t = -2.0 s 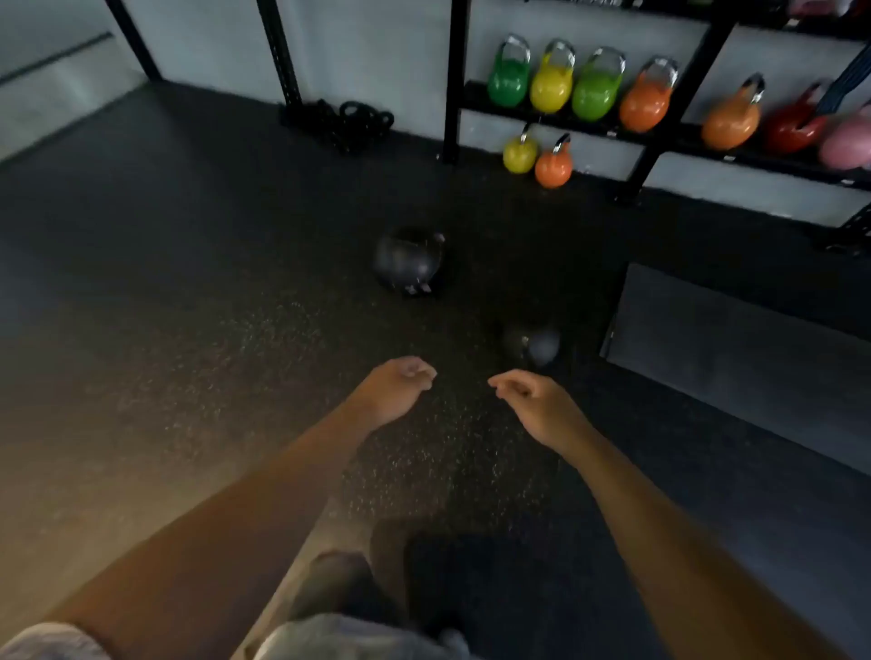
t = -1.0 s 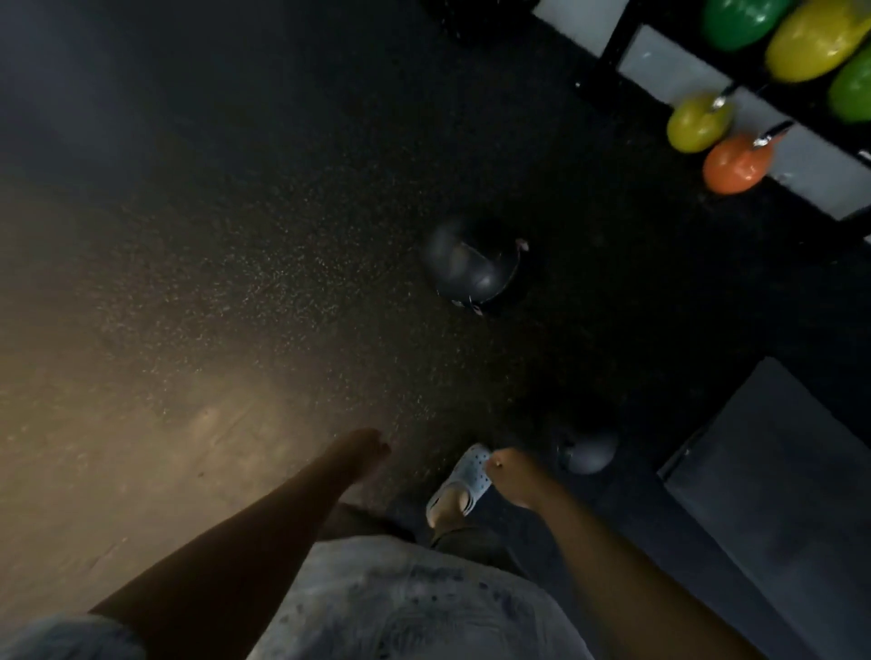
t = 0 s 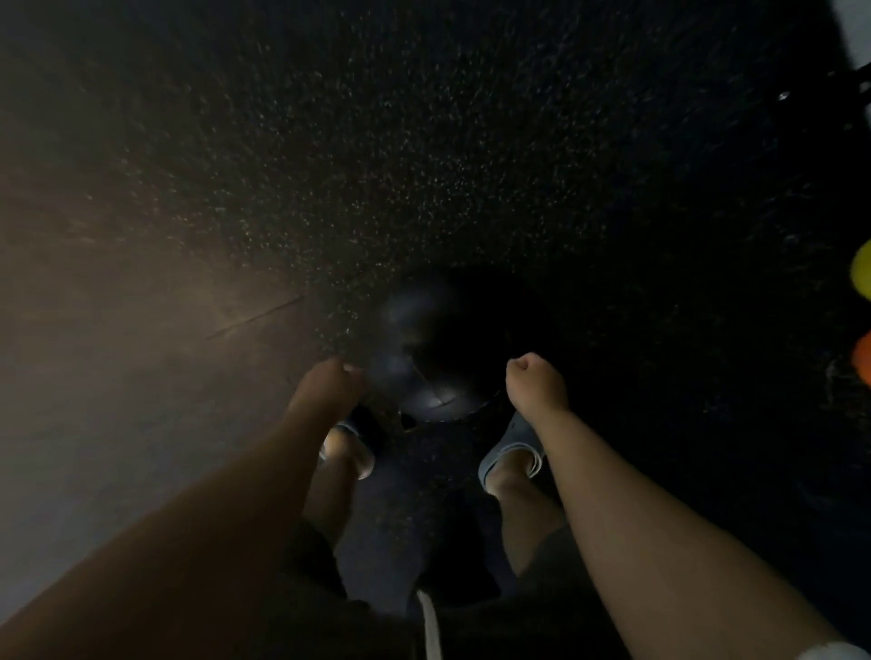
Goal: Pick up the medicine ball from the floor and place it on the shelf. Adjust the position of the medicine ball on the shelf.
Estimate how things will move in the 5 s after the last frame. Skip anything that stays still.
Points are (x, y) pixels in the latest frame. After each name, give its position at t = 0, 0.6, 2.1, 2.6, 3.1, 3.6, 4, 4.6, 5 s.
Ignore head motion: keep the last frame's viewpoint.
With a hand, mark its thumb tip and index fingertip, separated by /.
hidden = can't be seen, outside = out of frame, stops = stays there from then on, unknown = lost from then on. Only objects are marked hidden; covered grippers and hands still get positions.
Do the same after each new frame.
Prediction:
left hand: (357, 372)/(363, 385) (376, 304)/(369, 321) unknown
right hand: (516, 362)/(512, 376) (519, 294)/(521, 303) unknown

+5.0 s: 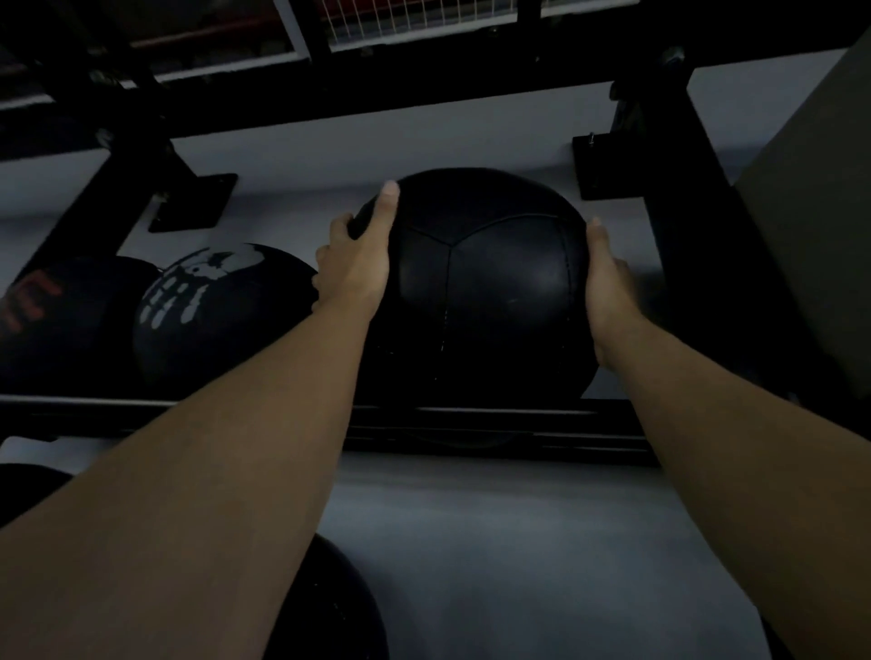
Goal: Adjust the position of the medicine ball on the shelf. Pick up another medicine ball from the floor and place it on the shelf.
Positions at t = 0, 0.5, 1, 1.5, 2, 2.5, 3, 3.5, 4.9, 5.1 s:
large black 4 kg medicine ball: (476, 288) (478, 287) (476, 229) (466, 195) (605, 340) outside outside outside hidden hidden
left hand: (390, 180)/(352, 209) (375, 191)/(364, 213) (306, 93)/(327, 180) (176, 1)/(258, 140) outside/(231, 179) (211, 420)/(266, 519) (451, 590)/(425, 549) (435, 574)/(426, 559) unknown
right hand: (596, 211)/(580, 251) (601, 214)/(577, 247) (626, 101)/(601, 181) outside/(728, 91) unknown

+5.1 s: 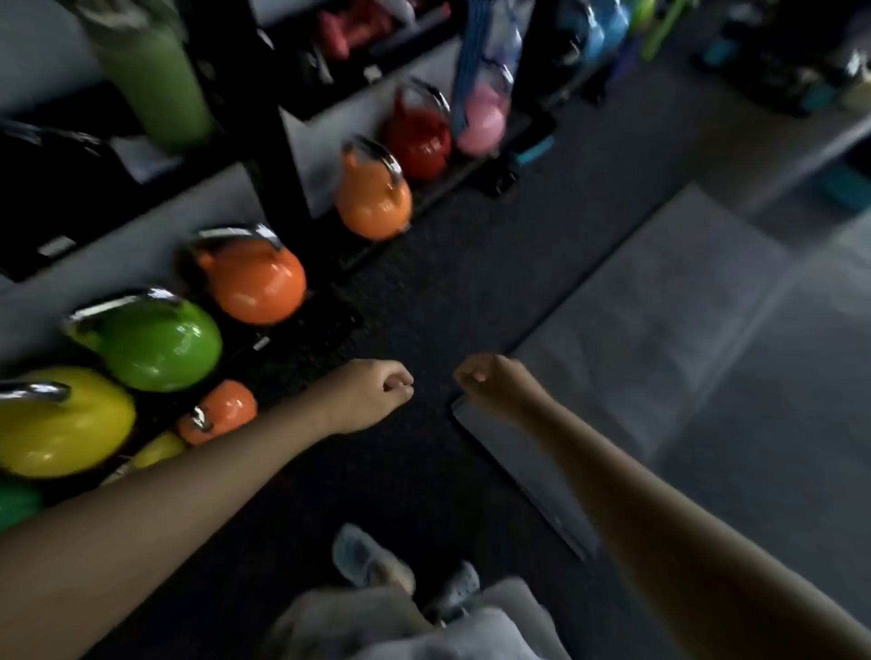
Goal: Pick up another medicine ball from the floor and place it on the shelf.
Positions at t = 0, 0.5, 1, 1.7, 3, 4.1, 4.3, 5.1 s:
small black rubber medicine ball: hidden outside outside outside (863, 622) hidden hidden hidden
left hand: (413, 403)/(411, 398) outside outside outside (851, 534)/outside unknown
right hand: (470, 388)/(460, 400) outside outside outside outside unknown

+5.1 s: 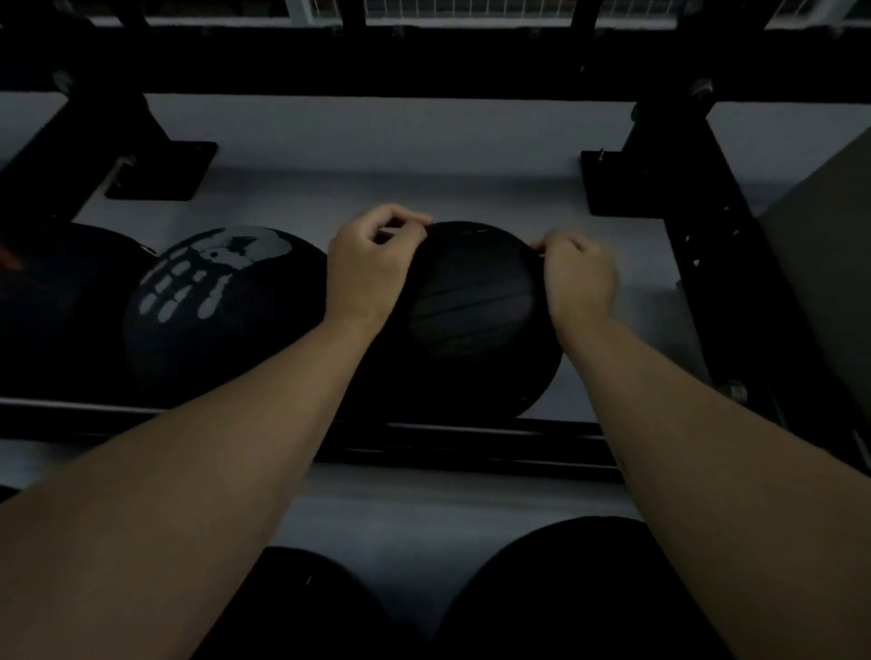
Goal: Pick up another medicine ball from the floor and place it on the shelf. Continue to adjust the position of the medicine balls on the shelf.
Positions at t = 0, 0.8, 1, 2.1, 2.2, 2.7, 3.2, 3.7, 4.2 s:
black 2 kg medicine ball with purple tag: (299, 615) (299, 615) (299, 615) (299, 615) (299, 615) (299, 615) (299, 615) (299, 615) outside
large black 4 kg medicine ball: (572, 599) (572, 599) (572, 599) outside outside outside outside outside outside
small black rubber medicine ball: (460, 324) (460, 362) (458, 361) stops
left hand: (416, 224)/(431, 224) (403, 283)/(416, 293) (401, 308)/(396, 295) outside/(506, 606) outside/(507, 608) outside/(544, 585) (635, 647)/(521, 583) (548, 624)/(488, 572) (194, 628)/(160, 580)
right hand: (549, 251)/(525, 263) (500, 290)/(492, 292) (507, 321)/(516, 300) (777, 646)/(746, 567) (765, 635)/(735, 559) outside/(758, 578) (739, 600)/(690, 538) (636, 581)/(626, 552) (247, 572)/(314, 550)

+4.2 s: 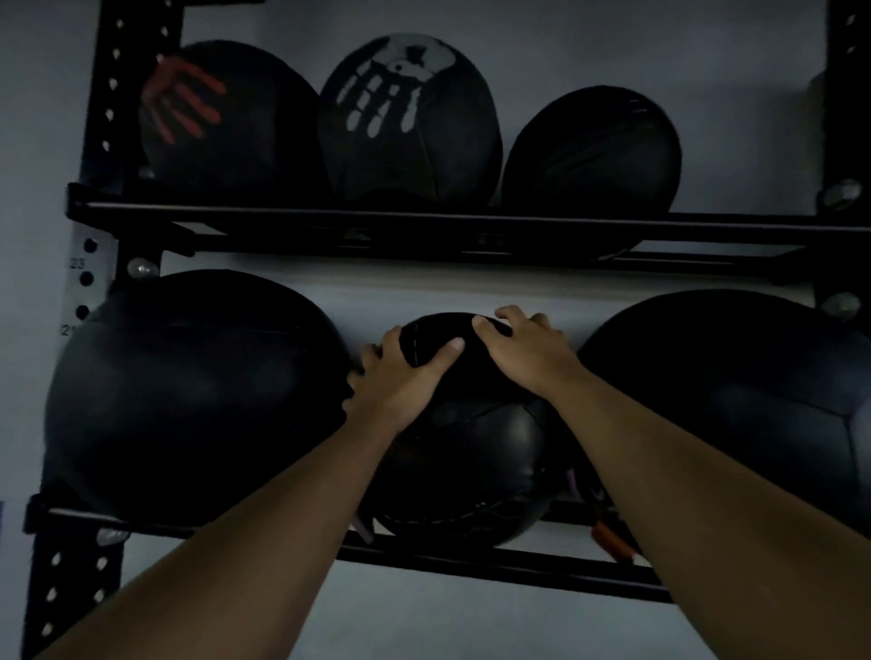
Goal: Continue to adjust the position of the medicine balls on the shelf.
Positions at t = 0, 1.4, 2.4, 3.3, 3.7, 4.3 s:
left hand: (457, 338)/(399, 326) (411, 348)/(387, 343) (442, 350)/(408, 341) (444, 347)/(422, 324) (432, 338)/(420, 314) (434, 353)/(408, 323)
right hand: (474, 313)/(492, 311) (495, 314)/(527, 328) (475, 304)/(481, 319) (469, 323)/(490, 317) (464, 330)/(491, 326) (474, 339)/(483, 315)

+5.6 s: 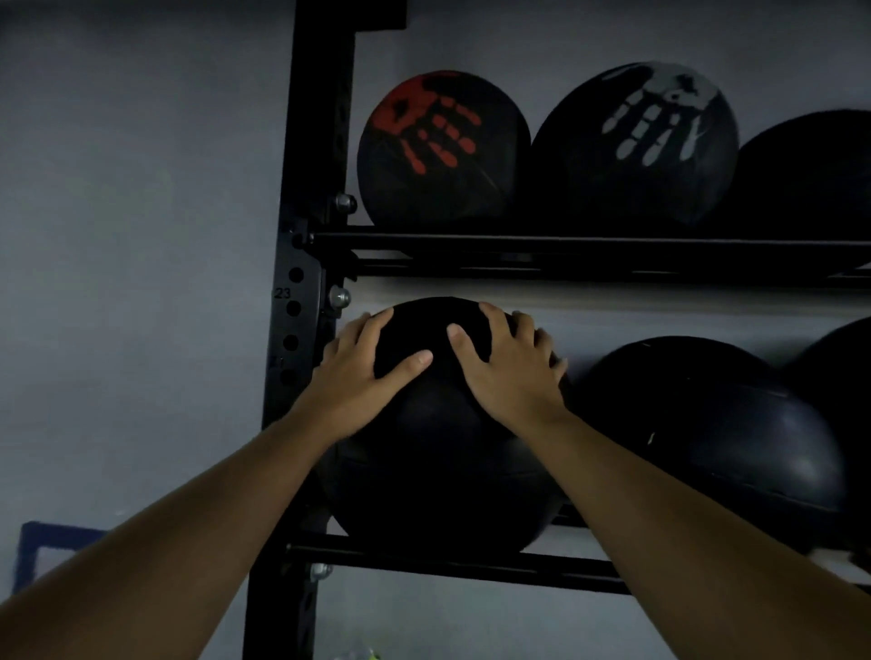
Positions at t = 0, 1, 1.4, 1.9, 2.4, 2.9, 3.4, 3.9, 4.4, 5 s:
small black rubber medicine ball: (810, 177) (810, 177) (810, 177) (810, 177) (796, 193) (788, 187) (776, 192) (803, 167) stops
left hand: (426, 353)/(391, 308) (525, 322)/(515, 301) (732, 246)/(705, 235) (866, 157)/(835, 139) outside/(864, 112) outside/(842, 114) outside/(845, 111) (672, 90)/(640, 70) (622, 94)/(619, 67) (433, 118)/(423, 86)
right hand: (453, 326)/(480, 303) (541, 307)/(546, 292) (780, 238)/(764, 240) outside outside outside/(866, 123) outside/(864, 117) (723, 118)/(707, 82) (668, 88)/(672, 74) (448, 132)/(454, 85)

